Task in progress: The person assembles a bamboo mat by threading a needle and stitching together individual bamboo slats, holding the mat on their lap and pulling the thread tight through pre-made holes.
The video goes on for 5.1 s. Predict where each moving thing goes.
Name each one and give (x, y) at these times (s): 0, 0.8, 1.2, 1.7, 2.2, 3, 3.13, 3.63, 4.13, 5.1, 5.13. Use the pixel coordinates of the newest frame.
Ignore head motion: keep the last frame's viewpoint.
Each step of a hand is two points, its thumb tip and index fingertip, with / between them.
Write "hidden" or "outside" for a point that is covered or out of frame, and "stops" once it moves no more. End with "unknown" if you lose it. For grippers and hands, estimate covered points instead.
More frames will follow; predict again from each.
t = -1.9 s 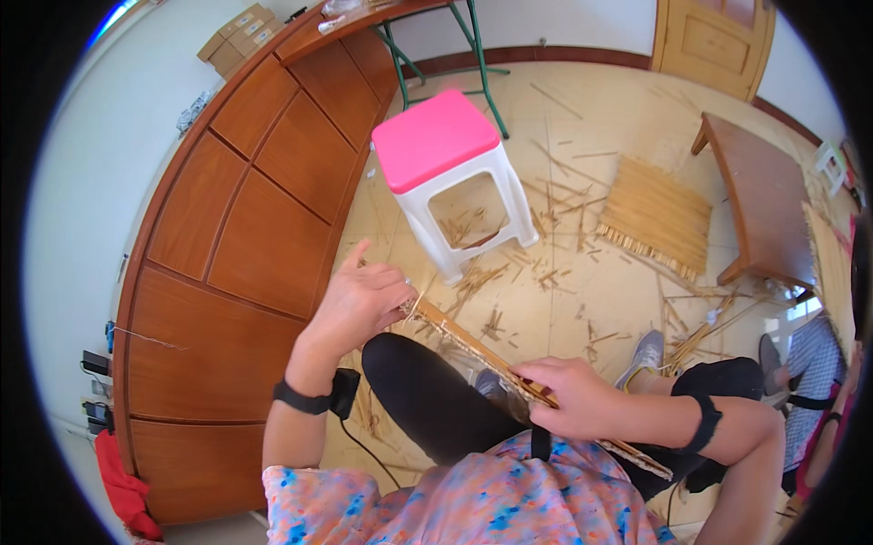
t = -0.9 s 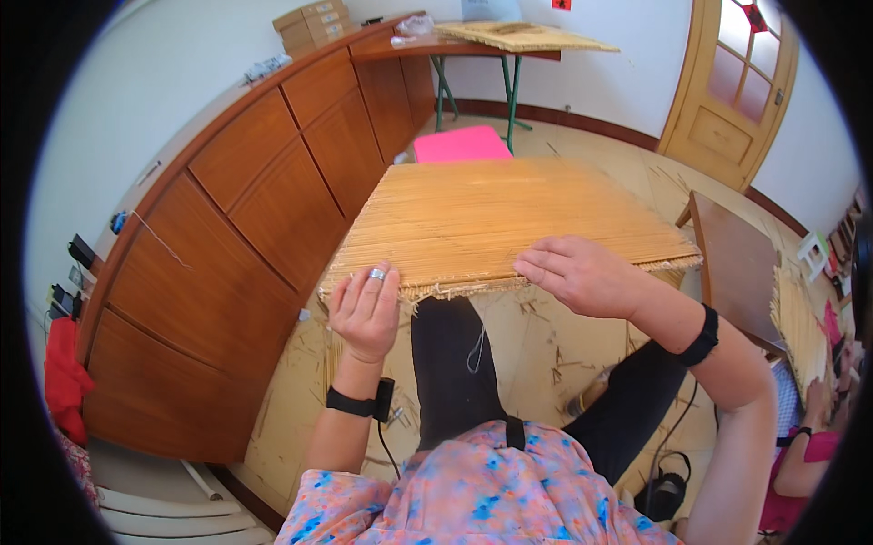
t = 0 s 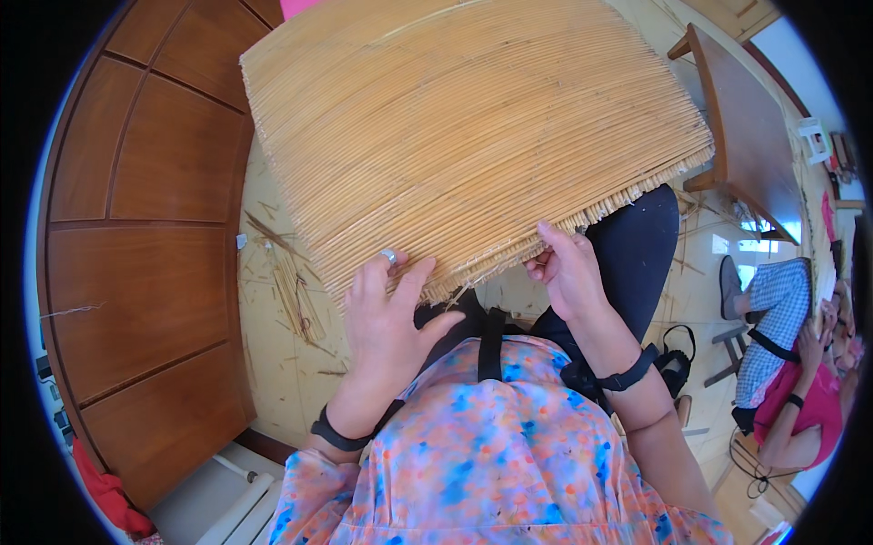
bamboo slat mat: (471, 129) (472, 143) (479, 139) (485, 131) (497, 123) (509, 119) (482, 121) (506, 127) (486, 136) stops
white thread: hidden hidden hidden hidden hidden (719, 166) (696, 175) (627, 203) (480, 188) (489, 176) (489, 176)
left hand: (438, 301)/(427, 267) (483, 257)/(471, 251) (488, 254)/(478, 247) (507, 253)/(509, 238) (519, 261)/(528, 253) unknown
right hand: (541, 225)/(528, 233) (527, 229)/(521, 232) (524, 234)/(519, 239) (517, 237)/(513, 234) (520, 231)/(514, 232) (522, 222)/(515, 229) (510, 226)/(506, 235) (521, 227)/(516, 233) (529, 232)/(521, 246) (532, 243)/(524, 262) (535, 241)/(526, 261)

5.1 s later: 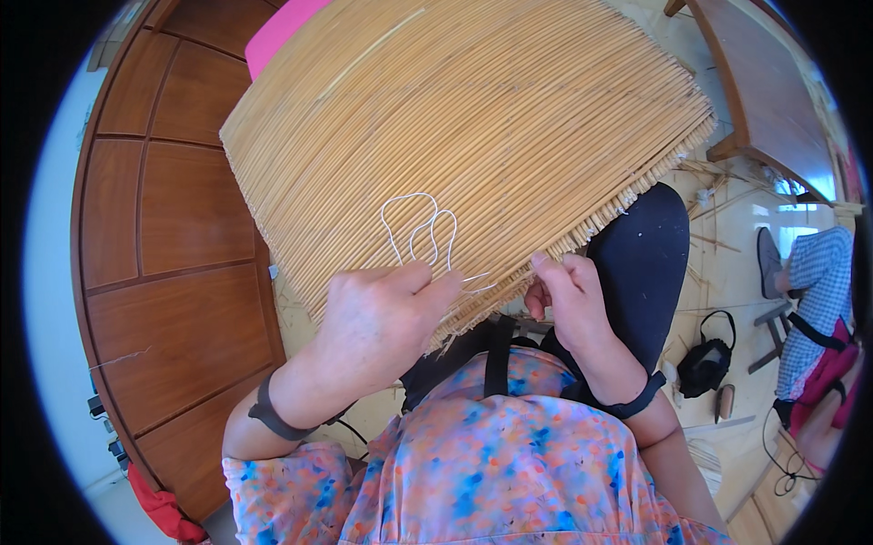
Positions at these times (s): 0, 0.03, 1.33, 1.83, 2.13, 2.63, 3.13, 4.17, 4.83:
bamboo slat mat: (457, 157) (457, 157) (459, 152) (460, 154) (460, 155) (468, 148) (476, 143) (506, 225) (458, 208)
metal sewing needle: (472, 278) (472, 278) (476, 289) (479, 289) (486, 281) (498, 268) (513, 253) (485, 204) (399, 272)
white thread: (421, 232) (421, 232) (422, 231) (422, 231) (422, 228) (426, 222) (503, 277) hidden hidden
left hand: (429, 306)/(445, 288) (429, 306)/(445, 288) (436, 311)/(446, 292) (436, 310)/(439, 302) (443, 305)/(450, 292) (448, 299)/(445, 293) (467, 253)/(484, 244) (461, 222)/(473, 210) (382, 271)/(394, 258)
right hand: (524, 262)/(519, 282) (527, 260)/(520, 282) (519, 257)/(517, 288) (518, 258)/(518, 288) (518, 258)/(518, 286) (515, 258)/(517, 286) (561, 218)/(546, 229) (487, 151)/(517, 153) (474, 292)/(458, 258)

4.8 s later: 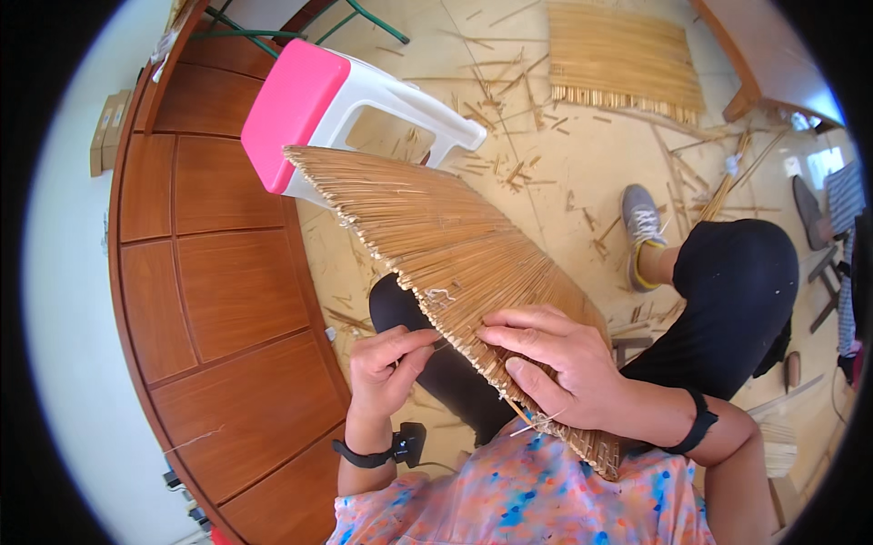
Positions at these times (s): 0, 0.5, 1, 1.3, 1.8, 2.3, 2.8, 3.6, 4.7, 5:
bamboo slat mat: (484, 279) (481, 276) (475, 274) (475, 270) (477, 274) (479, 275) (484, 273) (496, 269) (434, 400) (408, 388)
metal sewing needle: (442, 346) hidden hidden hidden hidden hidden (485, 297) (492, 272) (414, 276) (332, 281)
left hand: (427, 343)/(435, 332) (418, 343)/(424, 333) (415, 346)/(421, 339) (421, 340)/(429, 326) (423, 339)/(431, 334) (414, 342)/(418, 348) (436, 328)/(439, 332) (431, 336)/(414, 305) (256, 330)/(276, 250) (246, 358)/(309, 329)
right hand: (515, 360)/(493, 330) (501, 372)/(479, 315) (494, 381)/(475, 314) (495, 381)/(478, 313) (495, 386)/(477, 315) (496, 394)/(476, 317) (499, 392)/(479, 312) (506, 351)/(500, 289) (567, 221)/outside (469, 346)/(502, 293)

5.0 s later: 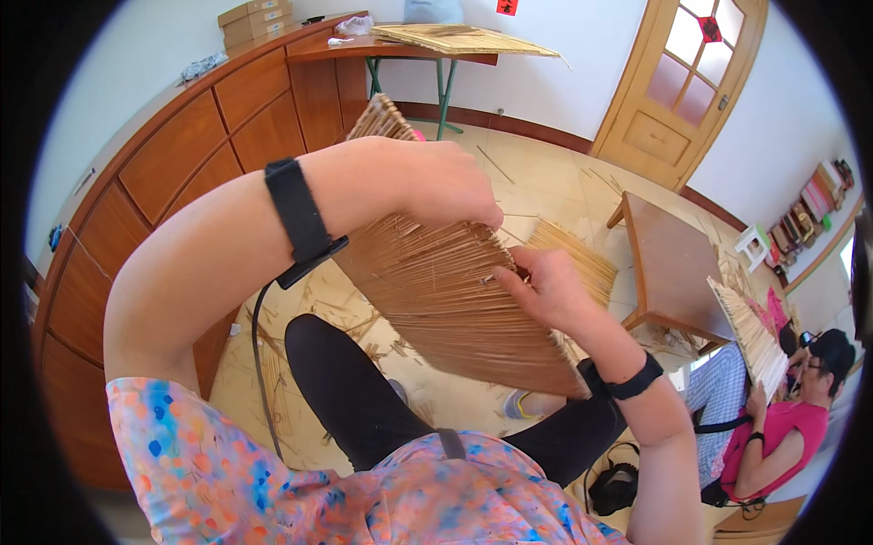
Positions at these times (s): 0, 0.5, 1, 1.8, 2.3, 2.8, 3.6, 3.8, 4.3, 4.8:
bamboo slat mat: (457, 286) (471, 309) (486, 290) (490, 282) (512, 316) (487, 324) (479, 304) stops
metal sewing needle: (517, 215) hidden hidden hidden hidden hidden (432, 237) (463, 245) (398, 217) (426, 231)
white thread: (510, 236) hidden hidden hidden (434, 204) (354, 201) (457, 268) (484, 271) (460, 251) (458, 270)
left hand: (451, 213)/(478, 225) (490, 179)/(521, 162) (541, 288)/(540, 277) (537, 274)/(536, 272) (277, 125)/(293, 110) (164, 101)/(173, 100) (431, 241)/(442, 245) (464, 249)/(474, 252) (400, 220)/(410, 221) (396, 235)/(406, 239)
right hand: (498, 275)/(510, 269) (528, 260)/(540, 280) (555, 277)/(557, 296) (555, 272)/(561, 294) (552, 270)/(559, 289) (509, 263)/(519, 277) (502, 274)/(524, 238) (492, 279)/(500, 251) (507, 271)/(508, 264) (513, 292)/(523, 262)

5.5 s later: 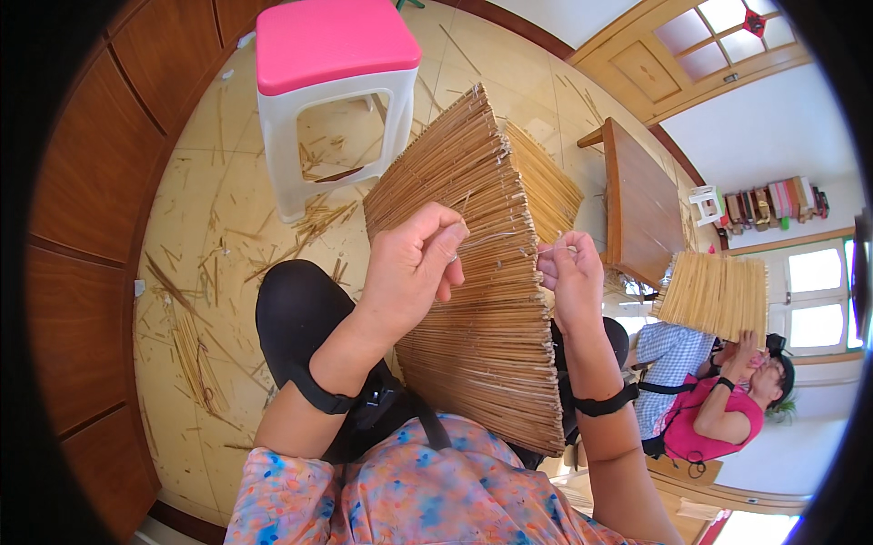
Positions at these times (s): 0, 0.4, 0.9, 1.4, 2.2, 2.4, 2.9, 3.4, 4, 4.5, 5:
bamboo slat mat: (464, 279) (458, 270) (454, 254) (449, 243) (446, 238) (446, 238) (447, 238) (421, 261) (309, 345) (298, 352) (302, 353)
metal sewing needle: (464, 207) (482, 221) (501, 237) (506, 238) (504, 238) (504, 238) (503, 243) (417, 270) hidden hidden hidden
white thread: (502, 255) (486, 236) hidden hidden hidden hidden hidden hidden hidden hidden hidden
left hand: (459, 228)/(463, 239) (453, 230)/(457, 239) (468, 250)/(477, 240) (472, 259)/(479, 250) (470, 260)/(478, 248) (470, 260)/(478, 248) (467, 269)/(476, 259) (390, 291)/(398, 280) (265, 424)/(270, 410) (258, 436)/(264, 428) (266, 431)/(271, 422)
right hand: (554, 240)/(556, 241) (521, 240)/(528, 237) (519, 241)/(527, 256) (528, 243)/(535, 262) (526, 241)/(530, 260) (526, 243)/(530, 260) (523, 245)/(527, 260) (439, 272)/(450, 277) (351, 431)/(322, 385) (342, 449)/(310, 404) (344, 450)/(315, 402)

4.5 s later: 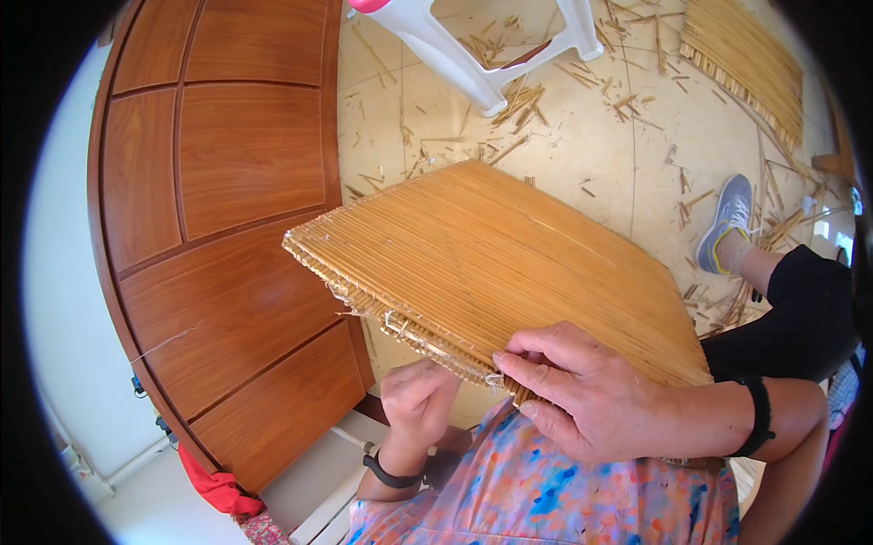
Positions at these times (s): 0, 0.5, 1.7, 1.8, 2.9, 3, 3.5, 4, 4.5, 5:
bamboo slat mat: (505, 279) (511, 281) (504, 278) (504, 278) hidden hidden (508, 289) (515, 290) stops
left hand: (453, 371)/(459, 366) (462, 367)/(467, 359) (461, 383)/(473, 365) (462, 383)/(474, 364) (456, 360)/(466, 353) (459, 361)/(469, 353) (461, 361)/(468, 347) (478, 359)/(479, 343) (476, 355)/(480, 335) (474, 356)/(483, 342)

